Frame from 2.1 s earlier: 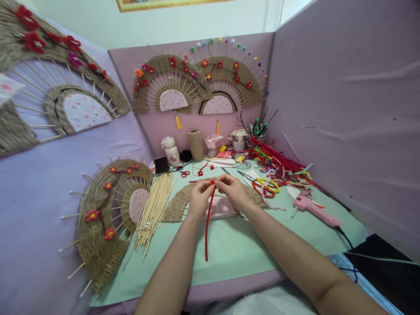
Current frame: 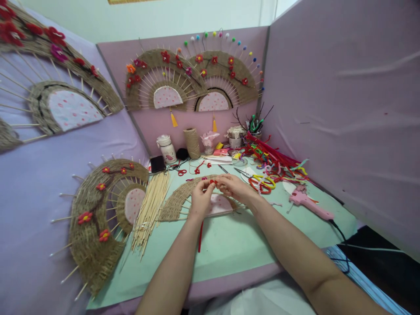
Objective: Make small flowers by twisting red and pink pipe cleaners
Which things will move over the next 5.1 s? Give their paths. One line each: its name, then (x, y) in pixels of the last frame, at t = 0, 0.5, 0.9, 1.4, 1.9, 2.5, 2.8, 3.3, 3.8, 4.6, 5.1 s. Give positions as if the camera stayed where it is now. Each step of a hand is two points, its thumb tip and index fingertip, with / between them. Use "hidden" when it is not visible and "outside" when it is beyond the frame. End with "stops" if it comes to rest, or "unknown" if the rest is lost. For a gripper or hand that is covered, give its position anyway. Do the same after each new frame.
red pipe cleaner: (202, 224) (207, 214) (214, 185) (211, 184) (213, 185) (214, 187) (213, 186) (216, 186) (208, 202) (206, 217) (215, 219)

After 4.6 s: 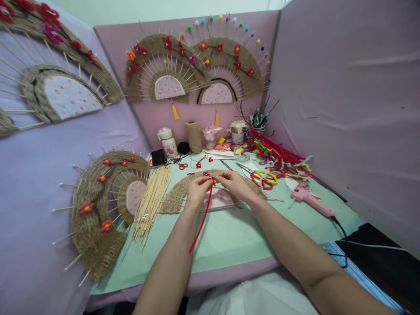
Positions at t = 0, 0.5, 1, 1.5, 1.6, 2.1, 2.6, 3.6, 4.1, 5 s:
red pipe cleaner: (207, 211) (216, 213) (214, 211) (223, 213) (217, 210) (223, 210) (224, 208) (211, 198) (211, 194) (213, 182)
right hand: (216, 177)/(216, 182) (217, 178)/(217, 181) (217, 178)/(217, 180) (216, 175)/(216, 180) (217, 173)/(215, 178) (211, 184)/(212, 189) (212, 181)/(214, 185) (218, 175)/(216, 177) (217, 178)/(213, 177) (218, 179)/(215, 181)

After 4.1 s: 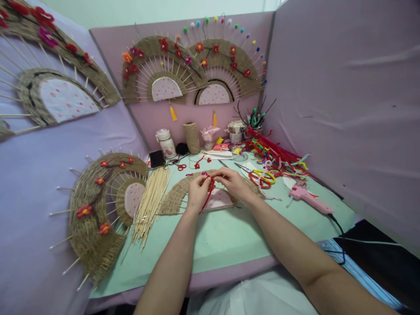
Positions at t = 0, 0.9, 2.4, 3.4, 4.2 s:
red pipe cleaner: (209, 194) (212, 182) (214, 181) (213, 180) (206, 210)

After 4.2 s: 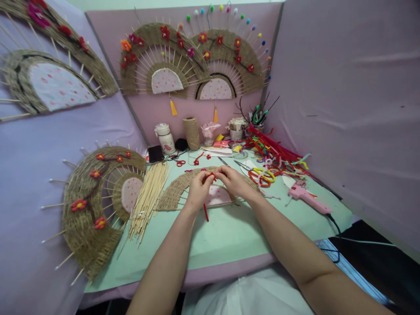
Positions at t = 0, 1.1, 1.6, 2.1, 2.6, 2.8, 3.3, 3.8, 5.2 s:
red pipe cleaner: (205, 207) (212, 176) (218, 200) (214, 197) (222, 193) (221, 195) (213, 200) (207, 195) (205, 198)
left hand: (214, 176)/(214, 179) (212, 177)/(214, 177) (207, 176)/(213, 178) (207, 176)/(206, 171) (209, 177)/(209, 175) (209, 176)/(209, 175) (209, 176)/(209, 174) (209, 174)/(207, 173) (213, 176)/(212, 175)

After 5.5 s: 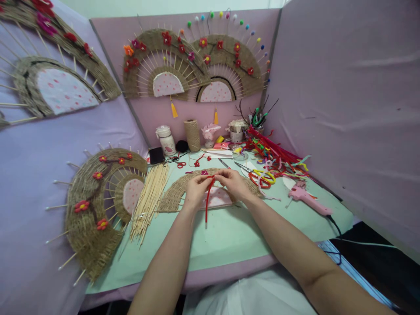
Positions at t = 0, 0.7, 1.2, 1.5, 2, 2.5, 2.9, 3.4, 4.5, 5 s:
red pipe cleaner: (207, 199) (211, 199) (213, 197) (212, 194) (209, 192) (209, 193) (209, 194) (210, 178) (214, 185) (204, 197)
right hand: (215, 176)/(215, 179) (215, 174)/(216, 180) (215, 177)/(215, 180) (215, 176)/(214, 178) (214, 174)/(213, 176) (215, 174)/(214, 177) (214, 176)/(214, 178) (216, 174)/(217, 181) (214, 181)/(219, 185) (213, 184)/(214, 187)

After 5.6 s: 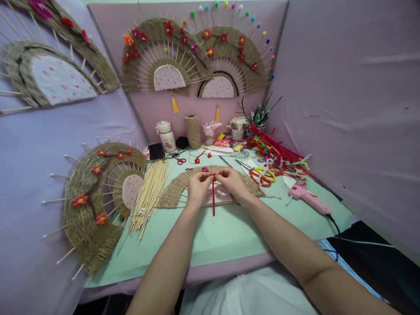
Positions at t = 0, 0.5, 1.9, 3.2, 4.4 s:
red pipe cleaner: (213, 193) (211, 198) (213, 195) (213, 192) (209, 174)

